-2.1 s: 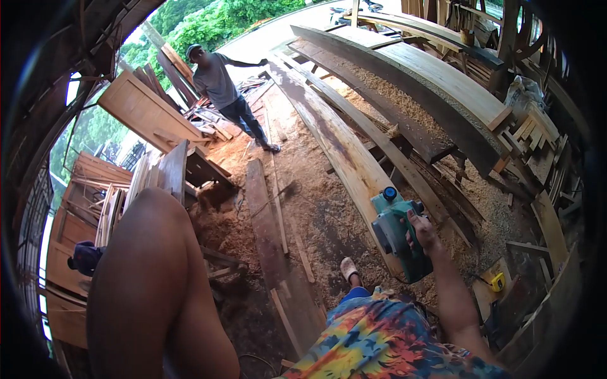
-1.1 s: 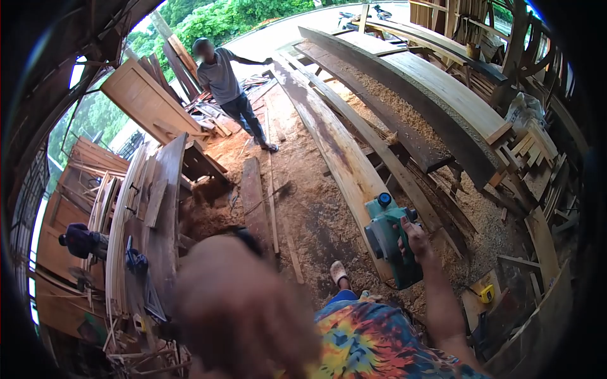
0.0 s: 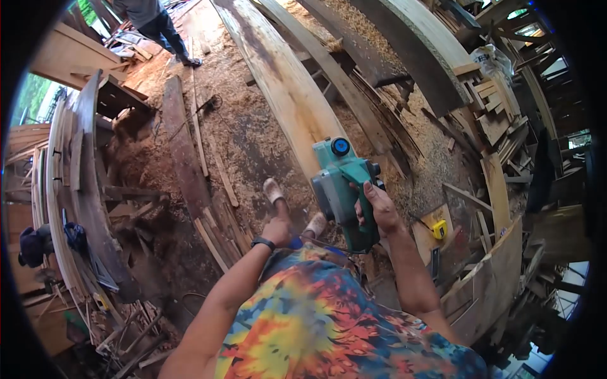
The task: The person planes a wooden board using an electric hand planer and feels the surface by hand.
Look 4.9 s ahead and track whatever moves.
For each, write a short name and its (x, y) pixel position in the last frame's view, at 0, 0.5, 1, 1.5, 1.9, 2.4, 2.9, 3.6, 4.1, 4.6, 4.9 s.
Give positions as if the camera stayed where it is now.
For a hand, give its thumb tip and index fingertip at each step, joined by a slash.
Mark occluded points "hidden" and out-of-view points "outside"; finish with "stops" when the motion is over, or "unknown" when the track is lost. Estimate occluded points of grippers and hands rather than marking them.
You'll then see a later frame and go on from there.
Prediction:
teal electric hand planer: (345, 191) (363, 219) (354, 215) (333, 167) (295, 93) (347, 199) (341, 188) (259, 42) (314, 129) (346, 203) (330, 169)
black power cord: (318, 244) (322, 250) (319, 261) (304, 237) (289, 192) (309, 244) (310, 246) (300, 235) (293, 227) (307, 248) (301, 241)
left hand: (289, 235)/(286, 230) (289, 230)/(285, 225) (290, 243)/(282, 239) (277, 228)/(271, 226) (265, 209)/(260, 214) (286, 232)/(281, 228) (283, 229)/(278, 224) (251, 180)/(247, 180) (264, 219)/(255, 219) (285, 237)/(278, 231) (272, 231)/(271, 227)
right hand: (369, 179)/(353, 188) (380, 229)/(368, 231) (373, 240)/(364, 241) (345, 176)/(341, 189) (293, 72)/(295, 93) (364, 217)/(358, 227) (360, 200)/(354, 216) (252, 19)/(255, 34) (323, 129)/(324, 149) (365, 226)/(354, 234) (343, 173)/(335, 188)

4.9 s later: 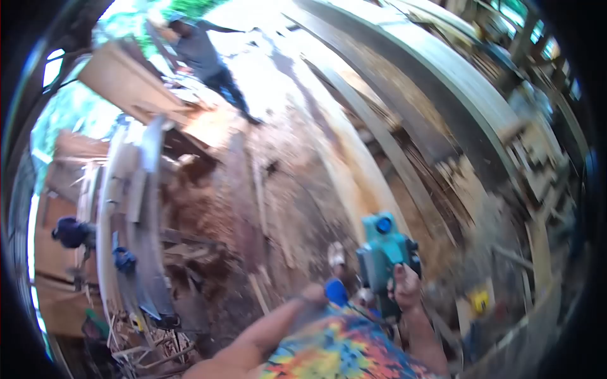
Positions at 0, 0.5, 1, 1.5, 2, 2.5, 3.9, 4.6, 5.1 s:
teal electric hand planer: (388, 258) (373, 216) (388, 285) (391, 227) (390, 285) (399, 248) (391, 281) (396, 225) (392, 297)
black power cord: (353, 311) (351, 288) (344, 327) (343, 299) (333, 315) (336, 305) (336, 317) (346, 289) (339, 321)
right hand: (398, 263)/(390, 273) (380, 204)/(376, 218) (388, 308)/(387, 313) (391, 226)/(386, 238) (390, 313)/(381, 317) (402, 251)/(395, 256) (392, 299)/(384, 303) (402, 219)/(391, 231) (391, 322)/(382, 324)

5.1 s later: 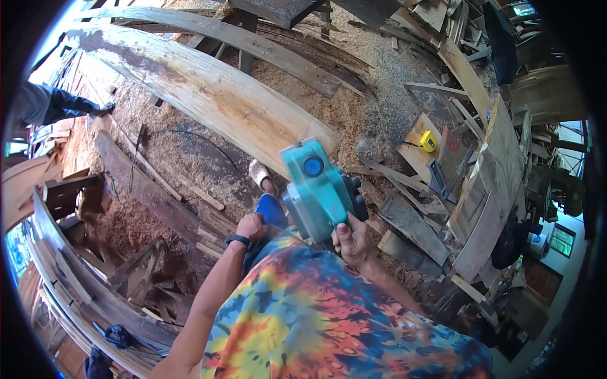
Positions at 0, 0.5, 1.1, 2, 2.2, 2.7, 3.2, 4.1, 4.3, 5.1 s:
teal electric hand planer: (322, 193) (286, 126) (321, 176) (323, 178) (309, 143) (329, 191) (301, 138) (315, 161) (292, 125) (332, 193)
black power cord: (294, 237) (283, 215) (291, 228) (295, 229) (290, 219) (297, 237) (289, 219) (296, 223) (285, 214) (293, 234)
right hand: (340, 225)/(333, 227) (292, 120)/(291, 137) (343, 196)/(333, 202) (343, 197)/(337, 205) (316, 149)/(313, 161) (344, 220)/(339, 219) (309, 141)/(307, 157) (335, 169)/(329, 180) (301, 116)/(303, 136) (349, 226)/(345, 229)

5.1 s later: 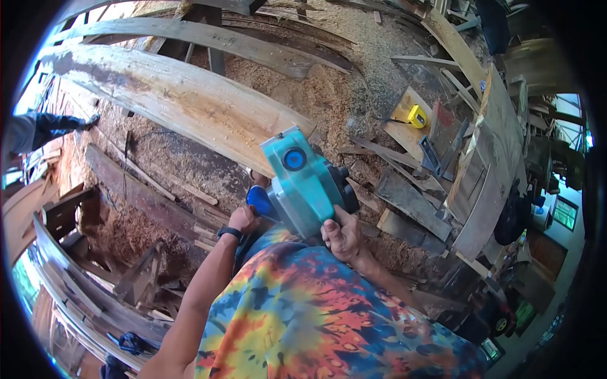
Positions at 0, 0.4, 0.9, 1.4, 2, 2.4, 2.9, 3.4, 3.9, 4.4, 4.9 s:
teal electric hand planer: (306, 187) (276, 136) (315, 175) (291, 138) (290, 189) (274, 179) (187, 116) (192, 114) (191, 115) (193, 119) (203, 116)
black power cord: (282, 226) (275, 213) (289, 221) (293, 210) (287, 229) (285, 226) hidden hidden hidden hidden hidden
left hand: (262, 218)/(253, 215) (255, 215)/(246, 215) (267, 218)/(258, 215) (262, 216)/(256, 214) (262, 222)/(252, 222) (257, 224)/(250, 222) (242, 215)/(237, 215) (225, 198)/(223, 200) (220, 196)/(216, 193) (223, 198)/(222, 195) (233, 202)/(229, 206)
right hand: (325, 223)/(325, 223) (281, 148)/(288, 155) (344, 210)/(342, 209) (316, 150)/(321, 164) (310, 224)/(315, 220) (290, 208)/(297, 209) (184, 137)/(183, 113) (209, 138)/(207, 120) (209, 136)/(209, 120) (208, 138)/(206, 121) (210, 135)/(209, 116)

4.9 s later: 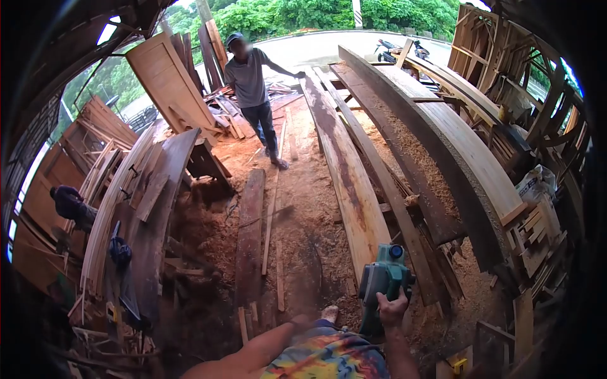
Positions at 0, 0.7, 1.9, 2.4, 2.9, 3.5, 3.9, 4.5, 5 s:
teal electric hand planer: (385, 282) (388, 280) (375, 273) (373, 260) (374, 262) (375, 270) (383, 315) (377, 295) (367, 224)
black power cord: hidden hidden (335, 322) (336, 319) (338, 322) (339, 322) (339, 359) (335, 354) (329, 291)
left hand: (317, 327)/(309, 325) (312, 320)/(306, 318) (319, 301)/(315, 298) (314, 299)/(311, 297) (322, 292)/(321, 290) (312, 298)/(312, 298) (315, 341)/(310, 336) (313, 335)/(307, 333) (305, 312)/(301, 318)
right hand: (379, 294)/(386, 285) (384, 293)/(390, 288) (379, 286)/(378, 289) (387, 268)/(378, 280) (391, 266)/(385, 271) (398, 269)/(385, 274) (396, 325)/(387, 332) (385, 303)/(377, 311) (372, 208)/(365, 220)

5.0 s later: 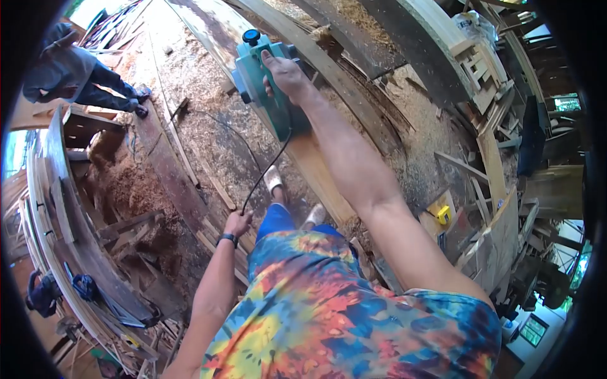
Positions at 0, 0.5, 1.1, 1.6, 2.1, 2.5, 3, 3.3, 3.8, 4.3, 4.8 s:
teal electric hand planer: (267, 79) (346, 211) (293, 122) (325, 163) (337, 184) (294, 94) (353, 212) (343, 188) (275, 80) (332, 180) (332, 174)
black power cord: (264, 173) (306, 254) (304, 206) (307, 240) (309, 247) (277, 194) (308, 249) (308, 241) (283, 182) (310, 233) (310, 236)
left hand: (251, 211)/(251, 219) (278, 241)/(270, 241) (275, 227)/(267, 232) (279, 235)/(272, 237) (282, 233)/(278, 232) (269, 220)/(264, 228) (288, 234)/(278, 235) (283, 230)/(276, 231) (273, 219)/(268, 222) (279, 233)/(272, 231) (279, 225)/(273, 225)
right hand: (265, 56)/(263, 75) (362, 242)/(352, 243) (307, 104)/(303, 125) (338, 165)/(334, 179) (349, 205)/(341, 213) (281, 79)/(284, 100) (364, 244)/(358, 241) (357, 216)/(350, 218) (277, 54)/(274, 76) (350, 183)/(339, 187) (347, 191)/(341, 196)

